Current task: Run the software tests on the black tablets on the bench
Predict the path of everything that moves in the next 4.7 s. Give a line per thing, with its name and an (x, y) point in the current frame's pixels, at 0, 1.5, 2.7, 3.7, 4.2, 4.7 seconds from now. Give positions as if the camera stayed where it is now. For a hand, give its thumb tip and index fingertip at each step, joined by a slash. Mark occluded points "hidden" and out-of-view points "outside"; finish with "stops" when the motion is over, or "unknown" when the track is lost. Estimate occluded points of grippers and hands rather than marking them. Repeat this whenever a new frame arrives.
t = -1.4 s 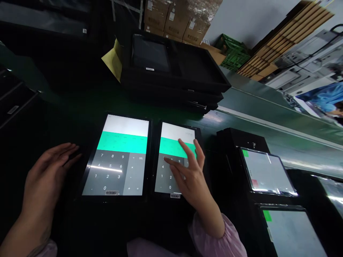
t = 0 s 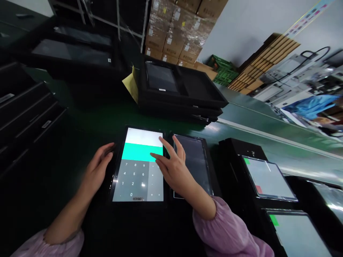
left hand: (113, 150)/(114, 144) (122, 157)/(115, 144) (123, 136)/(119, 130) (116, 135)/(122, 131) (116, 137)/(123, 133) (118, 138)/(124, 134)
right hand: (160, 159)/(152, 155) (159, 161)/(152, 157) (197, 154)/(188, 148) (166, 171)/(158, 167) (158, 161)/(152, 155) (160, 160)/(153, 155)

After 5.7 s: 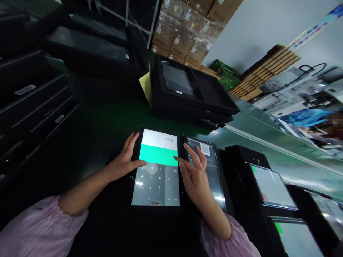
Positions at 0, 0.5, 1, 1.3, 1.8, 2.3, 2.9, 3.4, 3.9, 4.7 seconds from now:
left hand: (145, 158)/(138, 132) (143, 152)/(138, 132) (142, 147)/(137, 131) (143, 141)/(138, 128) (146, 134)/(139, 124) (144, 133)/(140, 124) (150, 141)/(139, 126) (146, 132)/(143, 124) (148, 129)/(144, 122) (145, 129)/(142, 120)
right hand: (181, 164)/(172, 157) (178, 164)/(169, 157) (210, 161)/(200, 156) (212, 163)/(203, 156) (226, 163)/(218, 155) (221, 165)/(212, 158) (202, 174)/(193, 166) (223, 166)/(211, 163) (212, 156)/(206, 148) (219, 156)/(209, 154)

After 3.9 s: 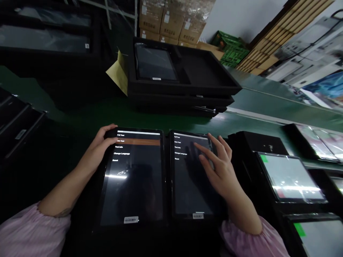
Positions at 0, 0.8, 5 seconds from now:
right hand: (200, 156)/(194, 145) (208, 155)/(197, 154) unknown

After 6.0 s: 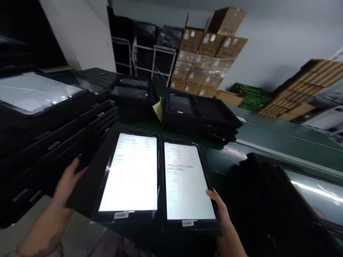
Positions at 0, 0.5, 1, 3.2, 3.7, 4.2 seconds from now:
black foam tray with two tablets: (160, 178) (179, 174) stops
left hand: (101, 163)/(110, 165) (154, 185)/(145, 159) (150, 168)/(138, 151) (141, 174)/(145, 171) (142, 165)/(142, 159) (139, 150)/(141, 148)
right hand: (204, 188)/(197, 186) (217, 184)/(230, 173) (205, 192)/(223, 179) unknown

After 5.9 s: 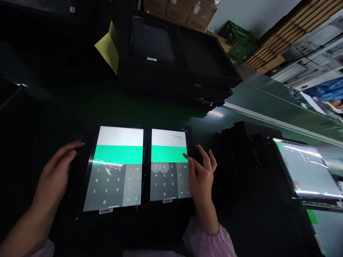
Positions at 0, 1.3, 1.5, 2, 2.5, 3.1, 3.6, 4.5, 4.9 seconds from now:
left hand: (77, 150)/(82, 144) (100, 164)/(108, 151) (102, 163)/(109, 152) (125, 173)/(118, 151) (131, 177)/(122, 153) (127, 171)/(122, 153) (124, 169)/(122, 154) (119, 146)/(117, 137) (100, 145)/(100, 136)
right hand: (189, 160)/(183, 156) (162, 171)/(154, 168) (165, 170)/(157, 168) (154, 185)/(143, 183) (169, 175)/(159, 171) (169, 171)/(162, 166) (188, 162)/(183, 155) (217, 161)/(210, 167) (194, 169)/(186, 165)

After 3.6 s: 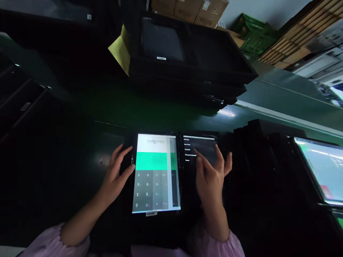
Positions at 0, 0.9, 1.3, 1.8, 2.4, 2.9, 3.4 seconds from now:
left hand: (134, 162)/(131, 149) (129, 141)/(127, 133) (111, 140)/(112, 131) (111, 147)/(112, 136) (115, 146)/(113, 134) (116, 137)/(114, 130) (113, 136)/(114, 128)
right hand: (197, 159)/(192, 152) (228, 159)/(220, 166) (203, 165)/(195, 162) (187, 172)/(180, 176) (193, 156)/(188, 150) (199, 150)/(191, 146) (191, 160)/(182, 157)

